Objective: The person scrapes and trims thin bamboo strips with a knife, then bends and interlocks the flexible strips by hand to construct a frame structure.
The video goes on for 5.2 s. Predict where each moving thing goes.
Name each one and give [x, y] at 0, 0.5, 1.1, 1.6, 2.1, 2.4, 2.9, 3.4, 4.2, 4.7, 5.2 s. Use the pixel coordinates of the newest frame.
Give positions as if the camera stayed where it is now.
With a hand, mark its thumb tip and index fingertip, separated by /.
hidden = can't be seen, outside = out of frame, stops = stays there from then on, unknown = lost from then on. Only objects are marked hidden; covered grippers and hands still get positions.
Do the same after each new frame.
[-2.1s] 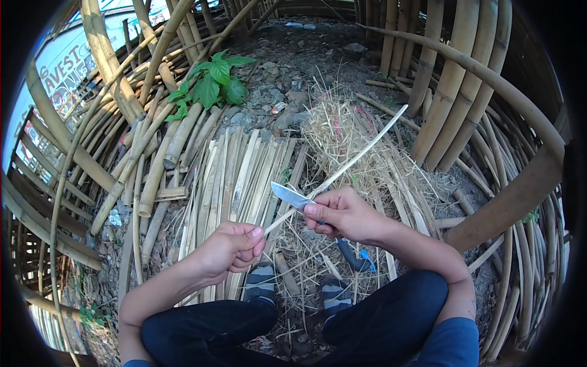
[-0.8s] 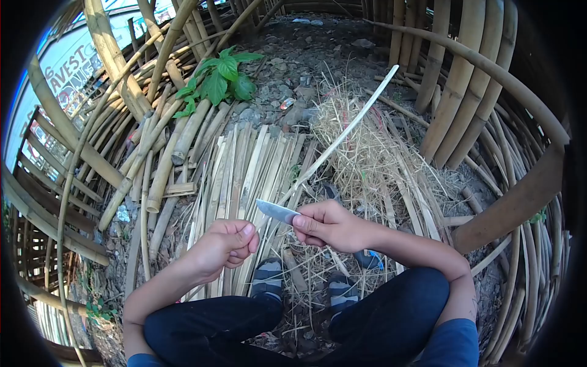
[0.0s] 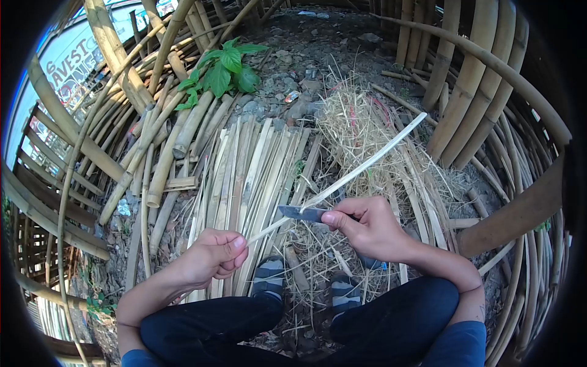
long thin bamboo strip: [273, 227] [270, 232] [284, 212] [286, 220] [274, 242] [271, 250] [236, 206] [300, 213] [274, 208] [267, 241] [244, 229]
small blue-handled knife: [316, 216] [326, 221] [302, 234] [312, 200] [307, 234] [313, 243] [355, 204] [310, 221] [337, 265] [329, 265] [329, 265]
black-handled machete: [365, 260] [365, 260] [365, 260] [365, 260] [365, 260] [365, 260] [365, 260] [365, 260] [365, 260] [356, 212] [361, 218]
left hand: [243, 237]/[237, 263] [241, 242]/[231, 269] [256, 233]/[256, 258] [262, 230]/[258, 259] [248, 247]/[234, 274] [248, 252]/[231, 279] [216, 226]/[216, 251] [277, 237]/[275, 258] [259, 227]/[262, 243] [255, 245]/[254, 256] [238, 227]/[233, 237]
right hand: [328, 221]/[332, 227] [336, 220]/[338, 228] [306, 236]/[310, 251] [316, 205]/[314, 228] [315, 236]/[317, 248] [322, 243]/[321, 247] [357, 205]/[355, 227] [292, 235]/[308, 218] [339, 258]/[343, 239] [363, 250]/[369, 243] [362, 256]/[369, 254]

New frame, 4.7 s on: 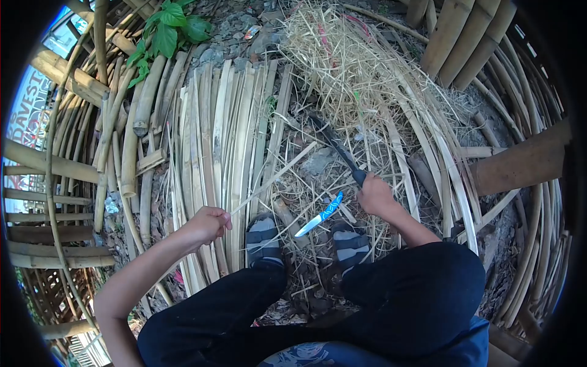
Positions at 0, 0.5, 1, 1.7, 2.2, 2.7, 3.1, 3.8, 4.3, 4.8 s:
long thin bamboo strip: [240, 206] [211, 200] [165, 189] [185, 150] [195, 141] [194, 138] [191, 157] [200, 156] [209, 172] [204, 143]
black-handled machete: [344, 154] [350, 173] [338, 184] [371, 185] [391, 186] [396, 190] [399, 187] [406, 185] [403, 182] [400, 177]
left hand: [228, 215]/[229, 229] [202, 199]/[199, 213] [223, 189]/[219, 187] [261, 173]/[260, 173] [272, 170]/[271, 169] [273, 170]/[273, 169] [276, 180]/[278, 177] [275, 177]/[278, 175] [281, 184]/[284, 182] [279, 169]/[281, 168]
right hand: [363, 193]/[370, 182] [363, 205]/[373, 200] [327, 218]/[336, 214] [328, 214]/[341, 210] [337, 215]/[350, 211] [332, 216]/[346, 210] [335, 216]/[346, 211] [337, 216]/[350, 214] [338, 216]/[349, 214] [336, 213]/[348, 211]

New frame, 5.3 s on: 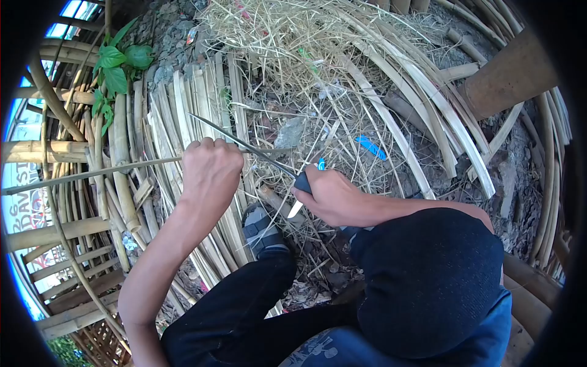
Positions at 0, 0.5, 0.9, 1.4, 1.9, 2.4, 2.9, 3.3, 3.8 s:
long thin bamboo strip: [142, 163] [143, 148] [143, 142] [138, 127] [138, 122] [135, 118] [137, 118] [133, 103] [122, 126]
black-handled machete: [261, 155] [258, 146] [254, 143] [271, 148] [274, 154] [280, 154] [284, 154] stops
left hand: [222, 163]/[222, 162] [219, 154]/[221, 156] [217, 151]/[219, 152] [212, 140]/[216, 144] [216, 130]/[221, 132] [219, 132]/[220, 132] [220, 135]/[221, 136] [224, 136]/[219, 135] [44, 113]/[73, 91]
right hand: [296, 191]/[316, 184] [294, 185]/[316, 182] [296, 183]/[313, 175] [310, 189]/[327, 187] [313, 189]/[332, 185] [318, 188]/[337, 184] [319, 190]/[341, 191] [325, 186]/[346, 187] [328, 190]/[347, 185]

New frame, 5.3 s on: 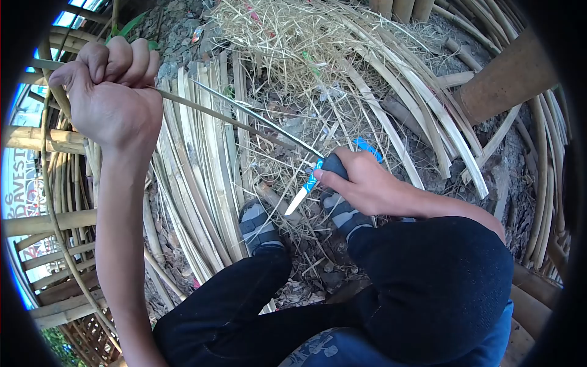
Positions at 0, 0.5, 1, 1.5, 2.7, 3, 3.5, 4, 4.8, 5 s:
long thin bamboo strip: [158, 92] [154, 104] [160, 108] [167, 112] [77, 258] [61, 313] hidden hidden hidden [19, 147]
black-handled machete: [280, 130] [287, 145] [279, 133] [295, 152] [321, 151] [316, 147] stops
left hand: [64, 61]/[100, 73] [53, 76]/[88, 95] [55, 82]/[96, 97] [55, 82]/[98, 99] unknown
right hand: [321, 173]/[343, 178] [324, 178]/[339, 177] [320, 176]/[339, 179] [320, 180]/[337, 183] [344, 174]/[356, 161] [378, 104]/[367, 84] outside/[448, 327] unknown

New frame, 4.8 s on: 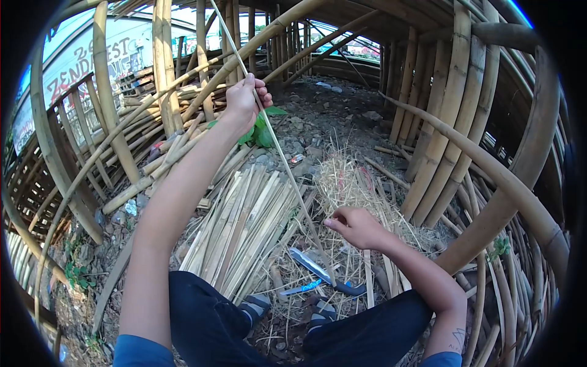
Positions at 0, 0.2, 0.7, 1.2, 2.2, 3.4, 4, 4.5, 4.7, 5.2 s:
long thin bamboo strip: [273, 138] [278, 136] [265, 137] [249, 154] [227, 157] [244, 157] [240, 165] [241, 168] [244, 173] [261, 141]
leaf-shaped frame of tied bamboo strips: hidden hidden hidden hidden hidden [203, 234] [203, 234] [196, 238] [195, 235] [200, 198]
left hand: [249, 74]/[260, 83] [263, 83]/[274, 92] [263, 119]/[272, 127] [240, 135]/[247, 141] [196, 130]/[204, 132] [187, 223]/[185, 225] [184, 262]/[183, 267] [200, 256]/[198, 256] [195, 253]/[195, 254] [187, 210]/[187, 211]
right hand: [328, 222]/[340, 224] [300, 211]/[306, 212] [276, 216]/[282, 226] [271, 191]/[268, 197] [294, 205]/[297, 214] [297, 198]/[302, 208] [301, 206]/[306, 216] [305, 210]/[310, 220] [307, 212]/[313, 221] [314, 199]/[318, 209]

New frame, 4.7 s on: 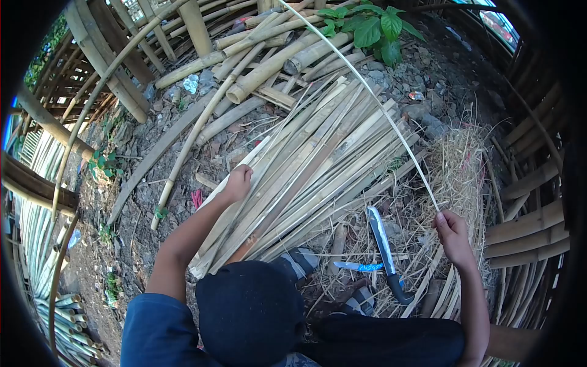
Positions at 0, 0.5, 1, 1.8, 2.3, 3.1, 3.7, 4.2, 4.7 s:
long thin bamboo strip: [374, 96] [430, 68] [489, 50] [554, 140] [563, 147] [535, 139] [496, 105] [492, 97] [505, 105]
leaf-shaped frame of tied bamboo strips: [257, 167] [293, 150] [459, 105] [493, 142] [511, 173] [539, 163] [474, 130] [454, 118] [455, 149]
left hand: [251, 171]/[250, 171] [257, 125]/[256, 125] [414, 60]/[421, 67] [464, 102]/[466, 101] [504, 143]/[504, 134] [494, 64]/[484, 56] [448, 12]/[435, 9] [435, 11]/[426, 9] [455, 95]/[449, 98]
right hand: [438, 213]/[435, 229] [460, 209]/[454, 224] [496, 207]/[485, 211] [493, 219]/[491, 209] [489, 190]/[482, 188] [476, 196]/[466, 197] [414, 215]/[411, 225] [413, 210]/[413, 224] [434, 194]/[420, 203]

